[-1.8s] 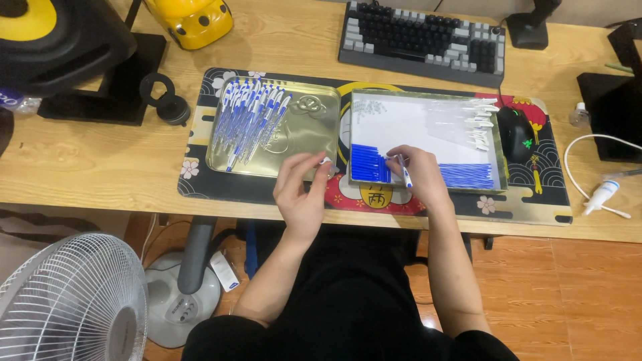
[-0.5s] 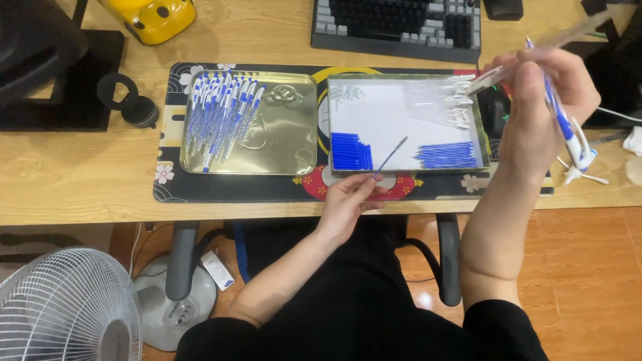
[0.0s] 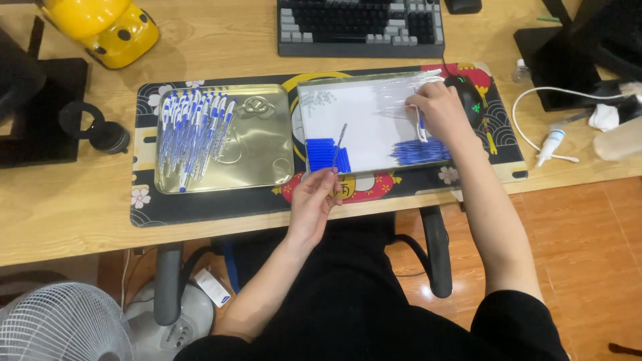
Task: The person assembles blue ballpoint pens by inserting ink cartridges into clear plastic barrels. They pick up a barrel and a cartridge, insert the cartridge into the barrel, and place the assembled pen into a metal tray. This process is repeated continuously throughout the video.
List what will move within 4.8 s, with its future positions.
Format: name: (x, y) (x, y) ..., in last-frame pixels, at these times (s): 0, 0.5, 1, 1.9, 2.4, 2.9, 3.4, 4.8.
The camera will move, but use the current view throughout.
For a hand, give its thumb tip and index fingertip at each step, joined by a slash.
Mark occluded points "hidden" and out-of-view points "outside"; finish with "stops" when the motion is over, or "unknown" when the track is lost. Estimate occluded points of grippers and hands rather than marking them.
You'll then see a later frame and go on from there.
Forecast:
blue and white ballpoint pen: (421, 124) (418, 144) (357, 110) (389, 161) (434, 157) (441, 167) (430, 165) (387, 215)
thin blue ink cartridge: (339, 146) (339, 144) (290, 130) (346, 127) (411, 145) (410, 147) hidden hidden
clear pen barrel with white clip: hidden hidden hidden hidden hidden hidden (229, 128) (313, 171)
left hand: (332, 175)/(336, 168) (327, 172)/(329, 166) (285, 161)/(286, 157) (292, 165)/(292, 152) (217, 132)/(213, 127) (226, 140)/(219, 131) (220, 138)/(215, 139) (303, 171)/(306, 153)
right hand: (410, 106)/(410, 106) (388, 110)/(376, 105) (333, 105)/(335, 118) (345, 139)/(343, 132) (422, 141)/(419, 141) (421, 157)/(418, 154) (403, 158)/(399, 151) (339, 195)/(344, 188)

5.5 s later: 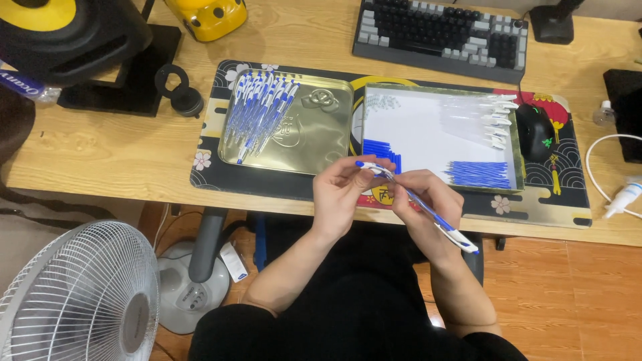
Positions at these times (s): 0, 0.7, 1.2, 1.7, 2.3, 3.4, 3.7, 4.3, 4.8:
blue and white ballpoint pen: (436, 219) (415, 223) (433, 170) (389, 170) (409, 177) (581, 132) (491, 131) (473, 160) (473, 127)
clear pen barrel with white clip: (377, 169) (386, 186) (344, 168) (340, 154) (366, 151) (547, 83) (480, 115) hidden hidden
blue pen plunger: hidden (387, 189) (406, 152) (372, 149) hidden hidden hidden hidden hidden
thin blue ink cartridge: hidden hidden hidden hidden hidden (405, 160) (388, 148) (403, 149) (384, 139)
left hand: (373, 170)/(377, 155) (389, 187)/(388, 178) (358, 165)/(353, 154) (349, 157)/(343, 145) (329, 148)/(327, 140) (397, 182)/(398, 177) (385, 174)/(386, 170) (388, 174)/(387, 168) (372, 167)/(371, 162)
right hand: (394, 184)/(396, 179) (386, 190)/(389, 182) (404, 150)/(404, 141) (372, 157)/(371, 151) (378, 157)/(369, 148) (541, 83)/(544, 88) (489, 117)/(486, 113) (437, 137)/(424, 130) (437, 99)/(432, 106)

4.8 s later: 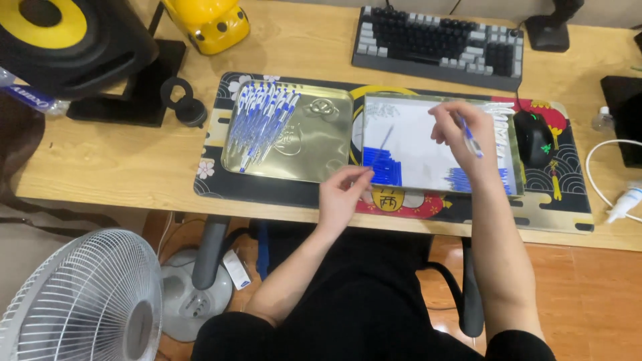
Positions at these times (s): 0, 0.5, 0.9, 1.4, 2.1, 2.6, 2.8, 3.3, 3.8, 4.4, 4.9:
blue and white ballpoint pen: (468, 135) (387, 122) (422, 139) (484, 171) (489, 171) (468, 178) (467, 184) (440, 206) (430, 225) (467, 237) (443, 227)
thin blue ink cartridge: (381, 147) (347, 129) (354, 145) (463, 150) (466, 169) hidden hidden hidden hidden hidden hidden
clear pen barrel with white clip: hidden hidden hidden hidden hidden (305, 120) (315, 128) (393, 189) (395, 208) (375, 203) (363, 174)
left hand: (370, 174)/(369, 169) (347, 159)/(345, 154) (356, 161)/(354, 157) (316, 132)/(318, 126) (280, 141)/(280, 135) (287, 145)/(290, 134) (302, 146)/(297, 139) (373, 199)/(391, 180) (397, 221)/(403, 196) (384, 207)/(382, 176) (370, 181)/(365, 169)
right hand: (432, 108)/(428, 115) (387, 125)/(386, 118) (386, 119)/(377, 117) (479, 154)/(476, 153) (481, 159)/(477, 150) (455, 165)/(447, 157) (452, 170)/(443, 162) (414, 181)/(415, 167) (407, 198)/(409, 181) (450, 201)/(409, 191) (406, 193)/(404, 187)

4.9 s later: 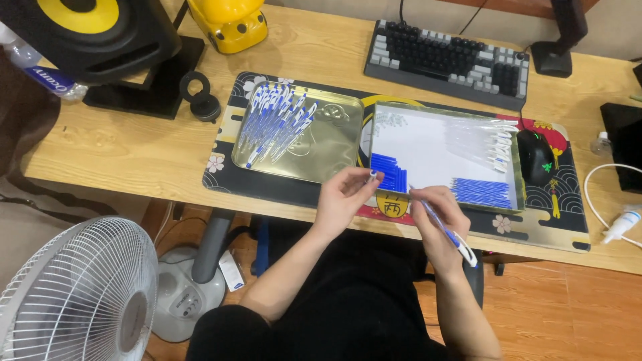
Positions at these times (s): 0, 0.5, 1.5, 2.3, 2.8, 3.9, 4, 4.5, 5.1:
blue and white ballpoint pen: (448, 233) (432, 232) (428, 224) (410, 240) (444, 238) (429, 209) (424, 207) (440, 210) (495, 179)
clear pen barrel with white clip: (372, 178) (367, 179) (367, 189) (382, 204) (395, 205) (409, 163) (415, 164) (417, 156) (473, 152)
blue pen plunger: hidden hidden hidden (384, 205) (409, 203) hidden hidden hidden hidden
thin blue ink cartridge: hidden hidden hidden hidden hidden hidden hidden (398, 193) (395, 167)
left hand: (379, 185)/(375, 173) (369, 184)/(359, 161) (367, 189)/(366, 179) (383, 199)/(384, 194) (400, 207)/(403, 195) (364, 178)/(365, 169) (375, 185)/(378, 176) (396, 201)/(395, 196) (383, 191)/(386, 188)
right hand: (414, 198)/(412, 192) (389, 203)/(392, 198) (380, 195)/(378, 191) (380, 209)/(387, 197) (410, 200)/(414, 199) (398, 175)/(391, 168) (395, 171)/(394, 166) (405, 171)/(406, 168) (480, 157)/(484, 155)

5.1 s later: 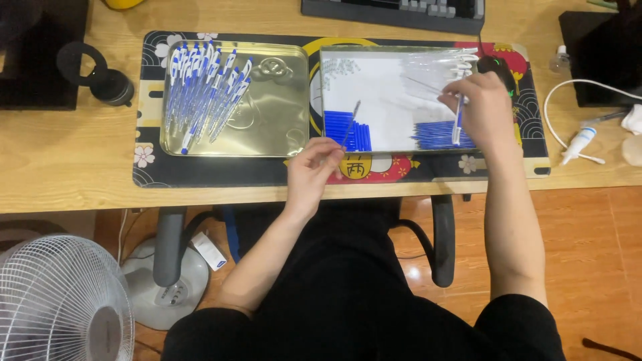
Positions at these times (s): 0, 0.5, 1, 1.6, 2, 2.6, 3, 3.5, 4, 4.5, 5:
blue and white ballpoint pen: (458, 118) (453, 123) (423, 143) (392, 114) (456, 143) (477, 149) (442, 169) (401, 195) (430, 207) (391, 196) (391, 198)
thin blue ink cartridge: (350, 124) (343, 118) (361, 132) (326, 97) (415, 106) (439, 124) hidden hidden hidden hidden hidden
clear pen barrel with white clip: hidden hidden hidden hidden hidden (245, 94) (252, 103) (354, 169) (342, 160) (330, 150) (330, 154)
left hand: (342, 154)/(344, 150) (339, 150)/(341, 148) (346, 156)/(345, 152) (320, 137)/(320, 133) (281, 117)/(282, 107) (234, 104)/(234, 103) (253, 116)/(245, 96) (352, 182)/(355, 162) (342, 160)/(342, 145) (329, 157)/(324, 136) (333, 160)/(330, 142)
right hand: (442, 95)/(446, 93) (445, 109)/(451, 101) (377, 104)/(375, 109) (340, 90)/(332, 93) (421, 113)/(418, 109) (448, 129)/(449, 122) (404, 143)/(400, 141) (354, 172)/(353, 159) (416, 183)/(368, 153) (350, 165)/(350, 157) (347, 165)/(344, 156)

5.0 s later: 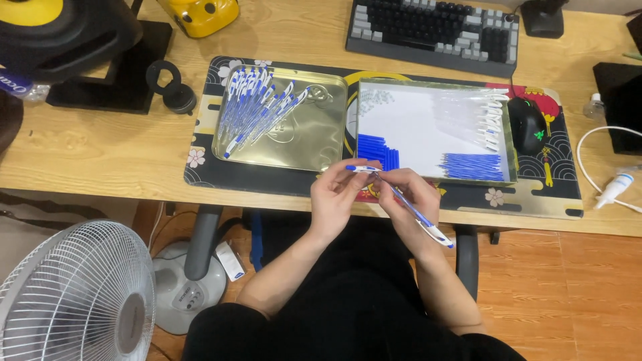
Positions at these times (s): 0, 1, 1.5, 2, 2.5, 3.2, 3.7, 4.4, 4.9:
blue and white ballpoint pen: (419, 216) (419, 230) (436, 217) (392, 184) (411, 197) (581, 162) (482, 141) (451, 190) (430, 137)
clear pen barrel with white clip: (365, 169) (394, 188) (386, 182) (324, 160) (376, 154) (578, 94) (470, 112) hidden hidden
blue pen plunger: hidden (398, 189) (400, 176) (378, 149) hidden hidden hidden hidden hidden
thin blue ink cartridge: hidden hidden hidden hidden hidden (406, 169) (396, 157) (395, 166) (343, 126)
left hand: (368, 174)/(366, 158) (391, 190)/(400, 177) (385, 188)/(391, 178) (317, 149)/(316, 135) (341, 159)/(337, 152) (391, 190)/(394, 185) (387, 182)/(388, 179) (387, 182)/(387, 174) (339, 153)/(342, 149)
right hand: (380, 181)/(378, 173) (391, 187)/(395, 181) (402, 172)/(398, 170) (368, 161)/(367, 158) (374, 163)/(371, 154) (568, 99)/(553, 84) (473, 113)/(477, 106) (411, 154)/(409, 164) (406, 117)/(410, 118)

